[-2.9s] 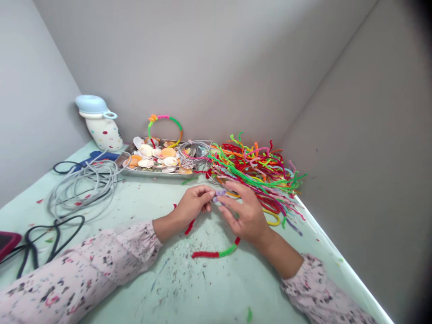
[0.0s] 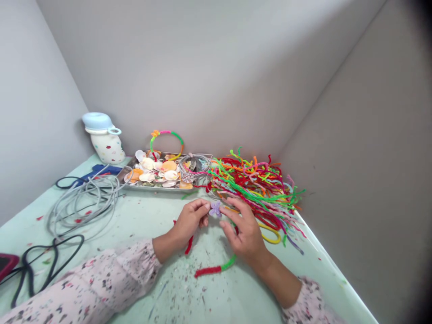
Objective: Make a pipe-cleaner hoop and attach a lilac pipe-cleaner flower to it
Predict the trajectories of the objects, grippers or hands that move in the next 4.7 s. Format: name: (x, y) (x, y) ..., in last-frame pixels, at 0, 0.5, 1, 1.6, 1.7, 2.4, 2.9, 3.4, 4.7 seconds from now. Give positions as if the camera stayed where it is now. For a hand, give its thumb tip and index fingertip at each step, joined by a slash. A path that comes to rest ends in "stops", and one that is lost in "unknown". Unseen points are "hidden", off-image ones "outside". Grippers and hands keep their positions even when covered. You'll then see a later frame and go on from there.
left hand: (212, 204)/(211, 212) (212, 204)/(211, 211) (213, 205)/(211, 213) (214, 206)/(213, 214) (214, 206)/(214, 214) (218, 211)/(218, 216) (217, 210)/(217, 216) (216, 210)/(216, 216) (217, 214)/(218, 215)
right hand: (225, 224)/(220, 211) (226, 224)/(220, 215) (225, 223)/(219, 212) (221, 227)/(216, 213) (223, 224)/(218, 210) (224, 225)/(220, 214) (228, 222)/(223, 213) (226, 226)/(221, 222) (222, 215)/(219, 217)

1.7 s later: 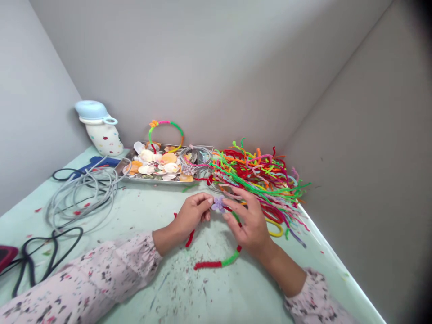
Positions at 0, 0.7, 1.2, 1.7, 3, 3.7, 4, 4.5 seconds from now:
red and green pipe-cleaner hoop with lilac flower: (216, 233) (216, 238) (217, 237) (216, 236) (219, 239) (225, 245) (225, 243) (223, 242)
left hand: (215, 200)/(215, 207) (219, 204)/(219, 210) (218, 203)/(219, 210) (218, 203)/(218, 209) (219, 207)/(220, 209) (220, 206)/(221, 210) (222, 212)/(221, 210) (223, 209)/(222, 208)
right hand: (225, 218)/(220, 203) (226, 219)/(222, 208) (230, 216)/(225, 207) (228, 219)/(222, 216) (224, 209)/(221, 210) (225, 209)/(223, 211) (227, 205)/(224, 208) (226, 209)/(225, 210)

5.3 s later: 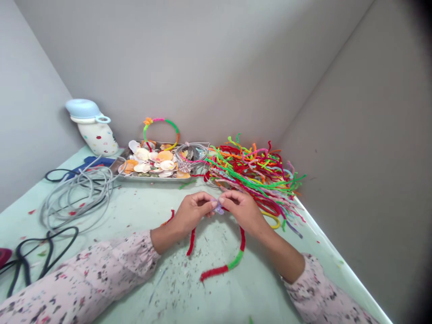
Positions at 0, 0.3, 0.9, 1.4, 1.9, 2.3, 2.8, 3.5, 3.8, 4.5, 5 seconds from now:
red and green pipe-cleaner hoop with lilac flower: (217, 238) (217, 235) (220, 227) stops
right hand: (222, 199)/(219, 202) (222, 199)/(220, 205) (230, 195)/(227, 192) (228, 204)/(222, 195) (227, 208)/(220, 200) (230, 207)/(222, 201) (230, 205)/(224, 199) (228, 207)/(221, 199) (226, 208)/(219, 198) (223, 209)/(219, 200) (219, 213)/(216, 202)

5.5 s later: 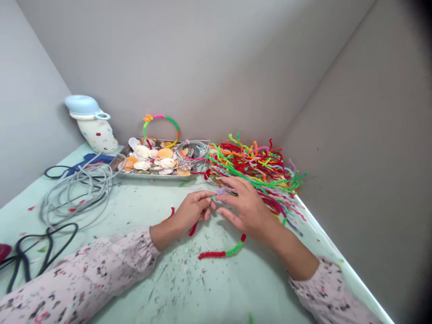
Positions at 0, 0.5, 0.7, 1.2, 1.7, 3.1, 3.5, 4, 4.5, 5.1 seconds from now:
left hand: (215, 201)/(220, 199) (214, 201)/(219, 198) (215, 200)/(219, 198) (215, 201)/(220, 198) (215, 201)/(220, 198) (217, 196)/(216, 196) (213, 197)/(212, 200) (213, 193)/(214, 195) (214, 193)/(209, 203) (214, 193)/(209, 203)
right hand: (223, 209)/(219, 199) (229, 204)/(224, 197) (228, 207)/(223, 201) (229, 209)/(223, 202) (227, 206)/(221, 196) (219, 200)/(218, 202) (219, 201)/(217, 203) (220, 197)/(220, 198) (229, 189)/(225, 187) (228, 204)/(218, 196)

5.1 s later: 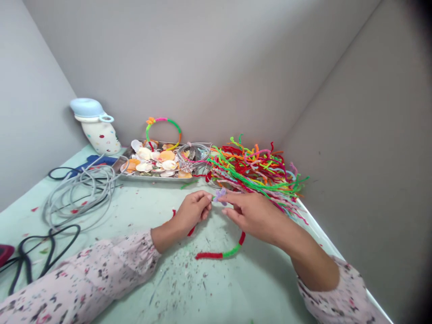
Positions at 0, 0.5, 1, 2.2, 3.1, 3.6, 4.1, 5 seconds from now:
red and green pipe-cleaner hoop with lilac flower: (219, 225) (220, 225) (219, 225) (219, 223) (218, 220) (225, 179) (156, 120) (160, 130)
left hand: (215, 195)/(211, 206) (215, 195)/(211, 206) (215, 196)/(211, 207) (214, 194)/(209, 205) (213, 194)/(211, 200) (197, 184)/(205, 186) (211, 207)/(217, 205) (212, 207)/(220, 207)
right hand: (229, 207)/(219, 199) (233, 205)/(222, 196) (237, 202)/(227, 197) (226, 203)/(225, 202) (226, 200)/(223, 199) (241, 166)/(246, 177) (173, 111)/(173, 115) (178, 121)/(182, 122)

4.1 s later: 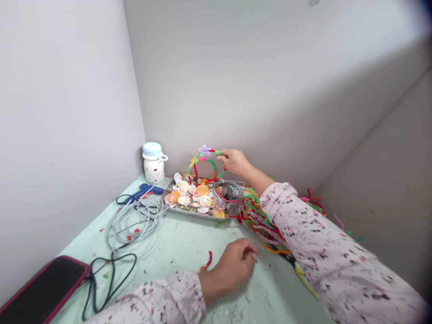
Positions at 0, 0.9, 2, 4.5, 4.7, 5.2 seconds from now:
bundle of gray wire hoops: (135, 225) (135, 225) (135, 225) (161, 173) (184, 171) (235, 187)
blue glue gun with black cord: (146, 190) (146, 190) (146, 190) (152, 199) stops
left hand: (253, 257)/(258, 256) (254, 257)/(262, 259) (262, 261)/(264, 262) (257, 267)/(266, 268) (254, 267)/(265, 267) (257, 262)/(263, 263)
right hand: (220, 158)/(218, 159) (220, 163)/(221, 164) (288, 258)/(282, 252) (177, 169)/(171, 168) (201, 164)/(198, 165) (244, 184)/(245, 180)

